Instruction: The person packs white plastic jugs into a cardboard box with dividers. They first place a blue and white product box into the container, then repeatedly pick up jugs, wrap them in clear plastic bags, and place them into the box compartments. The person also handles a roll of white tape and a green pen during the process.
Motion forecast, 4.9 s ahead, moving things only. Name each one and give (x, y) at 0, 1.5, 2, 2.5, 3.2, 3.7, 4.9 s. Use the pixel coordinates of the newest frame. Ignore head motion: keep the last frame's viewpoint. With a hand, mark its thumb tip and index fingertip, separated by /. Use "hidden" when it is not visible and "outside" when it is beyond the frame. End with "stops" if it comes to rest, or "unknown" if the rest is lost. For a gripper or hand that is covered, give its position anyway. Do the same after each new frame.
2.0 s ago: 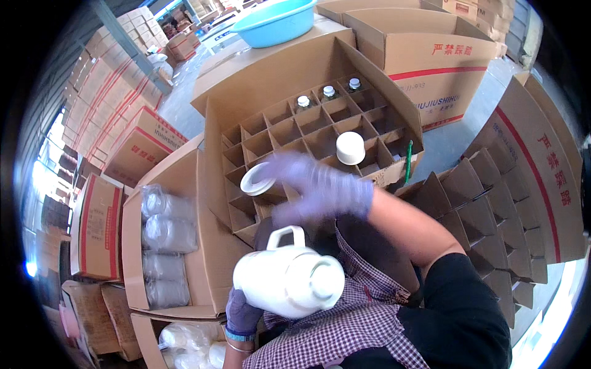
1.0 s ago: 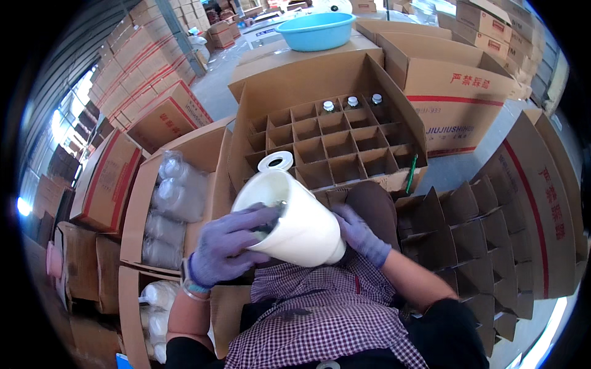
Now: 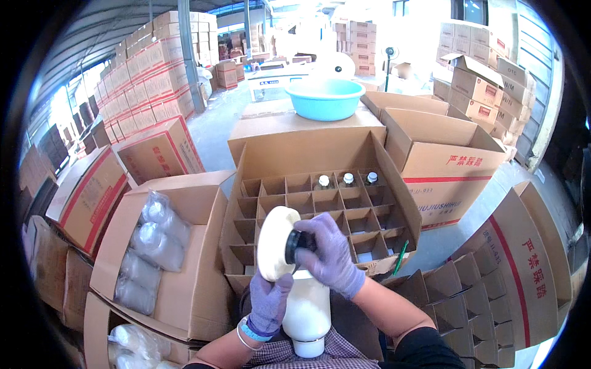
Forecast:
white plastic jug with handle: (307, 307) (307, 307) (304, 307) (308, 321) (293, 350) outside (298, 344)
white round jug base with black center: (280, 244) (299, 241) (298, 275) (297, 288) (298, 346) (317, 366) (316, 318)
left hand: (286, 273)/(285, 254) (301, 279)/(294, 242) (276, 280)/(293, 277) (301, 317)/(304, 296) (326, 307)/(331, 293) (300, 358)/(314, 323) (292, 342)/(283, 315)
right hand: (295, 259)/(299, 220) (319, 237)/(314, 233) (312, 276)/(302, 273) (311, 282)/(297, 286) outside outside/(296, 339) (326, 345)/(298, 302)

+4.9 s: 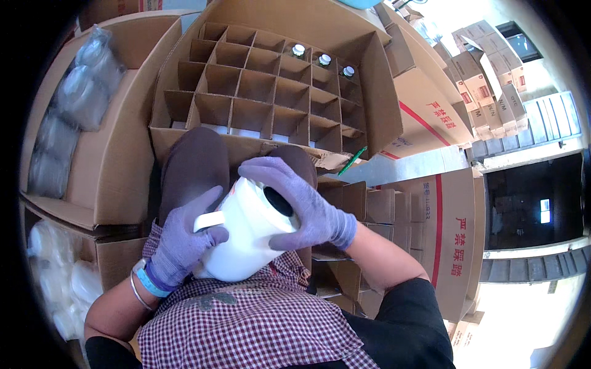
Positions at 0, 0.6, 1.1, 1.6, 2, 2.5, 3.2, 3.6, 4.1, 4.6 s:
white plastic jug with handle: (240, 236) (229, 211) (232, 267) (249, 258) (268, 181) (247, 185) stops
white cup-shaped jug cap: hidden (219, 265) hidden hidden hidden (240, 244) (240, 244) (240, 244) (240, 244) (236, 248)
white round jug base with black center: (275, 200) (239, 163) (271, 268) (291, 239) (279, 138) hidden hidden hidden hidden hidden
green pen: (352, 161) (359, 153) (313, 256) (321, 239) (379, 128) hidden hidden (357, 161) stops
clear plastic bag: hidden hidden hidden hidden (88, 294) (94, 294) hidden (335, 22) (244, 79) (254, 183)
left hand: (229, 231)/(217, 188) (195, 216)/(204, 175) (219, 253)/(256, 215) (242, 266)/(244, 214) (274, 199)/(255, 159) (104, 288)/(97, 304) unknown
right hand: (275, 241)/(249, 171) (357, 164)/(363, 150) (329, 280)/(314, 287) (312, 253)/(320, 233) (367, 137)/(369, 130) (358, 154)/(370, 146) (311, 180)/(317, 127) (246, 91)/(285, 60) (287, 124)/(280, 116) (264, 254)/(258, 244)

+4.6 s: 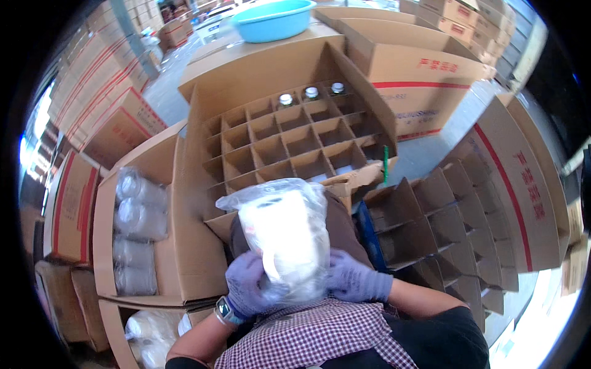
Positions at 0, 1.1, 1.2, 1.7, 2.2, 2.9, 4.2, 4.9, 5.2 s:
white plastic jug with handle: (286, 238) (474, 166) (469, 165) hidden hidden hidden hidden hidden hidden
white plastic jug with handle: (185, 325) (185, 325) (185, 325) (185, 325) (183, 348) (161, 290) (259, 198) (369, 148) (330, 184)
white cup-shaped jug cap: (297, 289) (485, 165) hidden hidden hidden hidden hidden hidden hidden
white cup-shaped jug cap: (227, 358) (227, 358) (227, 358) (227, 358) (209, 320) (224, 243) (320, 145) stops
white round jug base with black center: hidden hidden hidden hidden hidden hidden hidden (259, 156) (270, 175)
clear plastic bag: (282, 235) (473, 165) (469, 164) hidden hidden hidden hidden hidden hidden
left hand: (285, 277)/(268, 271) (216, 244)/(216, 230) (166, 268)/(162, 256) (183, 354)/(179, 358) (177, 358)/(180, 350) (130, 303)/(134, 289) (200, 210)/(203, 195) (273, 173)/(266, 156) (290, 145)/(278, 136)
right hand: (327, 285)/(318, 279) (482, 169)/(490, 164) (471, 163)/(478, 160) (447, 130)/(452, 122) (328, 174)/(315, 152) (242, 256)/(220, 228) (331, 225)/(326, 173) (397, 188)/(423, 161) (365, 223)/(391, 192)

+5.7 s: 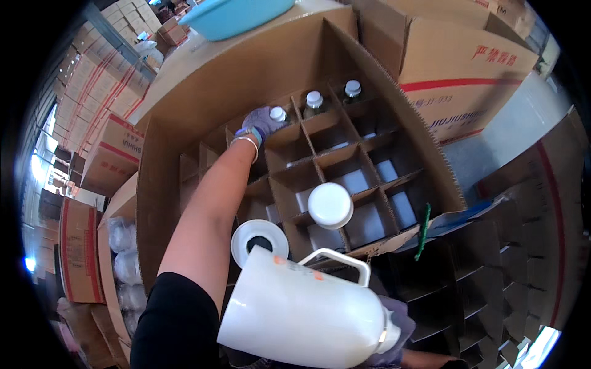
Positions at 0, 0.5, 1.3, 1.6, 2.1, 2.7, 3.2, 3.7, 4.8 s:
white plastic jug with handle: (303, 314) (344, 273) (295, 349) (262, 361) outside outside outside outside (189, 339)
white cup-shaped jug cap: (331, 205) (331, 205) (331, 205) (331, 205) (331, 205) (331, 205) (331, 205) (331, 205) (255, 352)
silver glass flask liner with white stopper: (279, 118) (163, 107) hidden hidden outside outside outside outside hidden
left hand: (290, 119)/(279, 112) (141, 151)/(114, 122) outside/(244, 356) outside/(200, 342) (256, 361)/(228, 336) outside/(220, 342) outside/(216, 344) outside/(207, 344) outside/(162, 339)
right hand: (344, 346)/(375, 302) (427, 318)/(427, 269) (328, 320)/(322, 305) outside/(312, 357) unknown

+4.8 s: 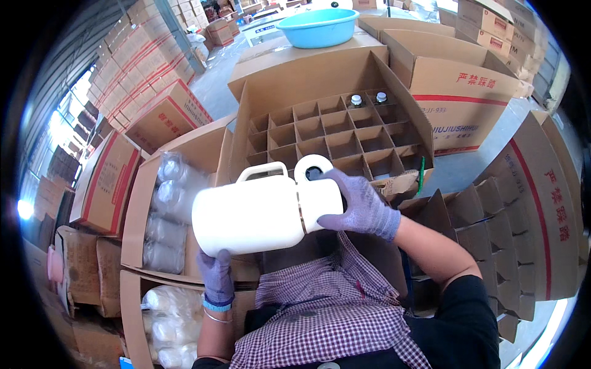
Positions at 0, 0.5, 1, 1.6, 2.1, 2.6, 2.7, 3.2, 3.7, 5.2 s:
white plastic jug with handle: (251, 217) (315, 241) (320, 232) (320, 232) (320, 232) (320, 232) (320, 232) (317, 228) (316, 247) (320, 297)
white cup-shaped jug cap: (320, 204) (324, 278) (326, 272) (326, 272) (326, 272) (326, 272) (326, 272) (327, 276) (331, 286) hidden
white round jug base with black center: (314, 172) (312, 174) (290, 159) (290, 161) (278, 172) (271, 168) (294, 156) (310, 189) (307, 204) (332, 294)
left hand: (219, 248)/(213, 226) (328, 232)/(317, 219) (266, 175)/(267, 163) (294, 191)/(277, 167) (299, 197)/(272, 154) (300, 192)/(282, 156) (321, 186)/(298, 145) (296, 194)/(310, 190) (289, 226)/(306, 215) (301, 286)/(310, 254)
right hand: (320, 220)/(317, 181) (310, 186)/(313, 164) (293, 142)/(288, 143) (291, 170)/(290, 140) (285, 168)/(282, 145) (280, 165)/(282, 140) (297, 150)/(288, 139) (327, 185)/(315, 181) (328, 200)/(313, 208) (327, 306)/(288, 268)

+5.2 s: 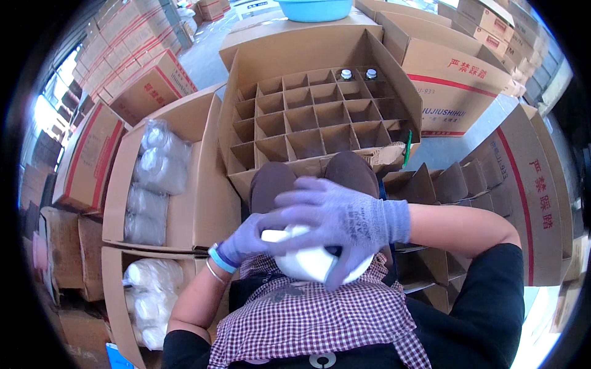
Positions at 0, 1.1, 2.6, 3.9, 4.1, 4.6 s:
white plastic jug with handle: (309, 260) (294, 258) (315, 254) (316, 194) (315, 194) (312, 196)
white round jug base with black center: (325, 251) (301, 256) (323, 235) hidden hidden hidden
white jug in clear plastic bag: hidden hidden hidden (207, 343) (203, 338) (164, 272)
left hand: (291, 246)/(299, 214) (282, 242)/(313, 223) (310, 257)/(303, 218) (191, 316)/(181, 324) (235, 347)/(232, 351) (149, 267)/(151, 277)
right hand: (320, 265)/(281, 220) (331, 308)/(264, 309) (326, 264)/(294, 224) (331, 165)/(321, 146) (331, 165)/(322, 147) (330, 173)/(321, 150)

